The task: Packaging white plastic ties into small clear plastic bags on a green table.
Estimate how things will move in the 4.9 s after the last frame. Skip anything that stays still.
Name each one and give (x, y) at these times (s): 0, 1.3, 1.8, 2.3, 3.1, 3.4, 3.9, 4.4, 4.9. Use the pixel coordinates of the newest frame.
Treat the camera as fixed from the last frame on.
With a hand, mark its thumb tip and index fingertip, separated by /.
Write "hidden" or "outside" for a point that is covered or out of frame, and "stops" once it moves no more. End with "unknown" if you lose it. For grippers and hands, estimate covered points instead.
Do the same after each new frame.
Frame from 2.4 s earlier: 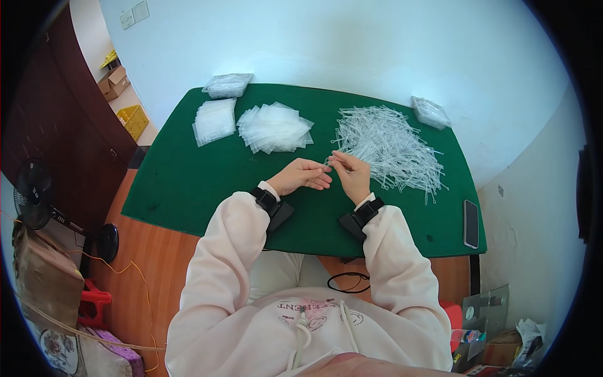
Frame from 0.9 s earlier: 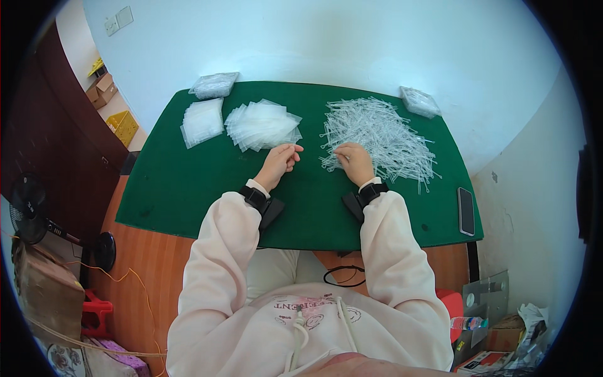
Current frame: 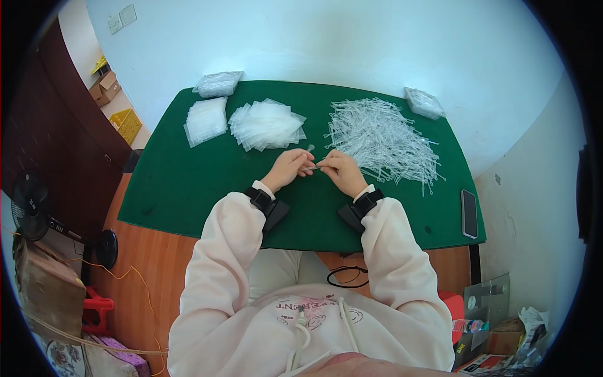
bundle of white plastic ties: (308, 153) (308, 147) (308, 147) (308, 149) (319, 158) (320, 160) (311, 157) (308, 153) (312, 156)
white plastic tie: hidden hidden hidden hidden hidden hidden hidden (334, 160) (319, 175)
left hand: (303, 151)/(310, 156) (306, 152)/(313, 155) (306, 153)/(313, 156) (306, 153)/(314, 156) (314, 162)/(321, 167) (314, 163)/(321, 169) (308, 163)/(314, 167) (306, 158)/(312, 162) unknown
right hand: (322, 170)/(322, 166) (344, 156)/(342, 153) (338, 164)/(337, 161) (325, 161)/(325, 158) (326, 159)/(327, 158) (327, 160)/(327, 158) (344, 165)/(342, 165) (340, 161)/(339, 160) (327, 160)/(325, 159)

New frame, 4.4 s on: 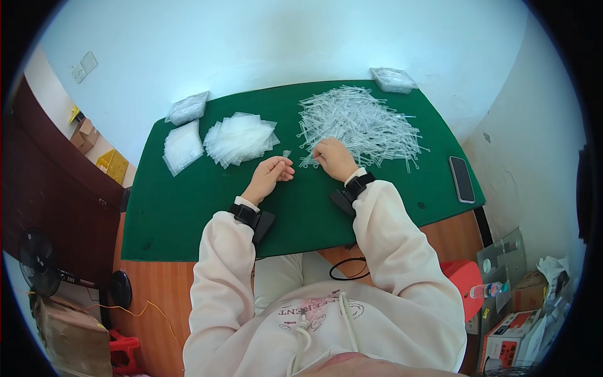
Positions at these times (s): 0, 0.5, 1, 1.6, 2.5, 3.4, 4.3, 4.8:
white plastic tie: (313, 157) (300, 176) hidden hidden hidden hidden hidden hidden
right hand: (320, 157)/(318, 156) (304, 160)/(303, 159) (303, 159)/(304, 159) (302, 161)/(302, 161) (324, 161)/(321, 162) (318, 160)/(317, 158) (301, 158)/(303, 158) (301, 157)/(304, 158)

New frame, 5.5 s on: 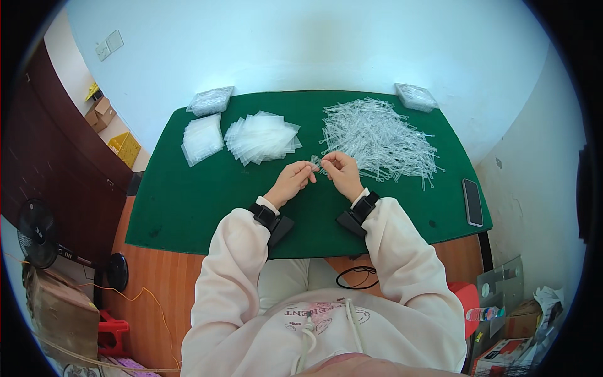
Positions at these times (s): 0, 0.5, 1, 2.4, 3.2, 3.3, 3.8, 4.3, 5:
right hand: (323, 163)/(323, 162) (333, 161)/(330, 158) (332, 167)/(330, 168) (324, 164)/(330, 155) (323, 164)/(325, 155) (323, 165)/(325, 155) (323, 163)/(325, 155) (338, 159)/(337, 156) (334, 172)/(334, 170)

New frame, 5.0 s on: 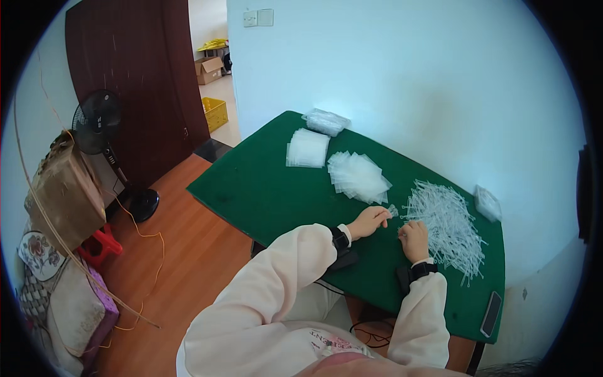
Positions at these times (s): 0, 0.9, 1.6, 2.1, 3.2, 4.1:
white plastic tie: hidden hidden hidden hidden (400, 237) (390, 226)
right hand: (402, 236)/(402, 235) (403, 223)/(403, 223) (402, 225)/(404, 223) (416, 232)/(418, 224) (397, 238)/(398, 236) (398, 224)/(399, 223)

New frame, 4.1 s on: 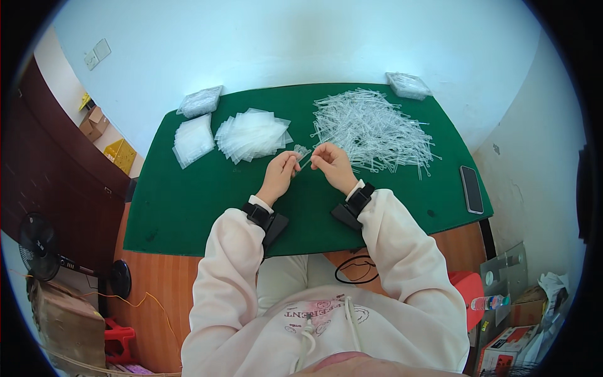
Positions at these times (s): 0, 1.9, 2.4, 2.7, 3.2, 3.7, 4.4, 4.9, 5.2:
right hand: (312, 158)/(314, 156) (314, 158)/(313, 153) (313, 159)/(313, 156) (314, 158)/(313, 154) (313, 158)/(313, 156) (315, 158)/(313, 155) (338, 156)/(334, 153) stops

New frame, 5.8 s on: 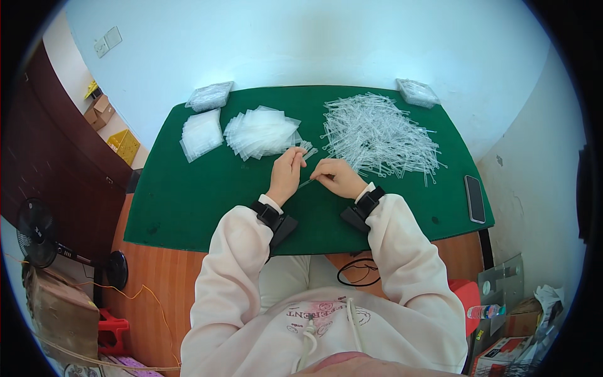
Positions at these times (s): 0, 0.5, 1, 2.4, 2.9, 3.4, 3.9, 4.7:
bundle of white plastic ties: (306, 150) (311, 153) (312, 154) (317, 162) (316, 166) stops
white plastic tie: (307, 182) (308, 172) (315, 159) hidden hidden hidden hidden hidden
left hand: (299, 155)/(304, 153) (304, 157)/(307, 156) (306, 158)/(311, 159) (316, 172)/(319, 168) (316, 177)/(313, 177) stops
right hand: (318, 178)/(316, 176) (315, 171)/(316, 167) (322, 162)/(322, 155) (323, 163)/(321, 147) (318, 171)/(317, 157) stops

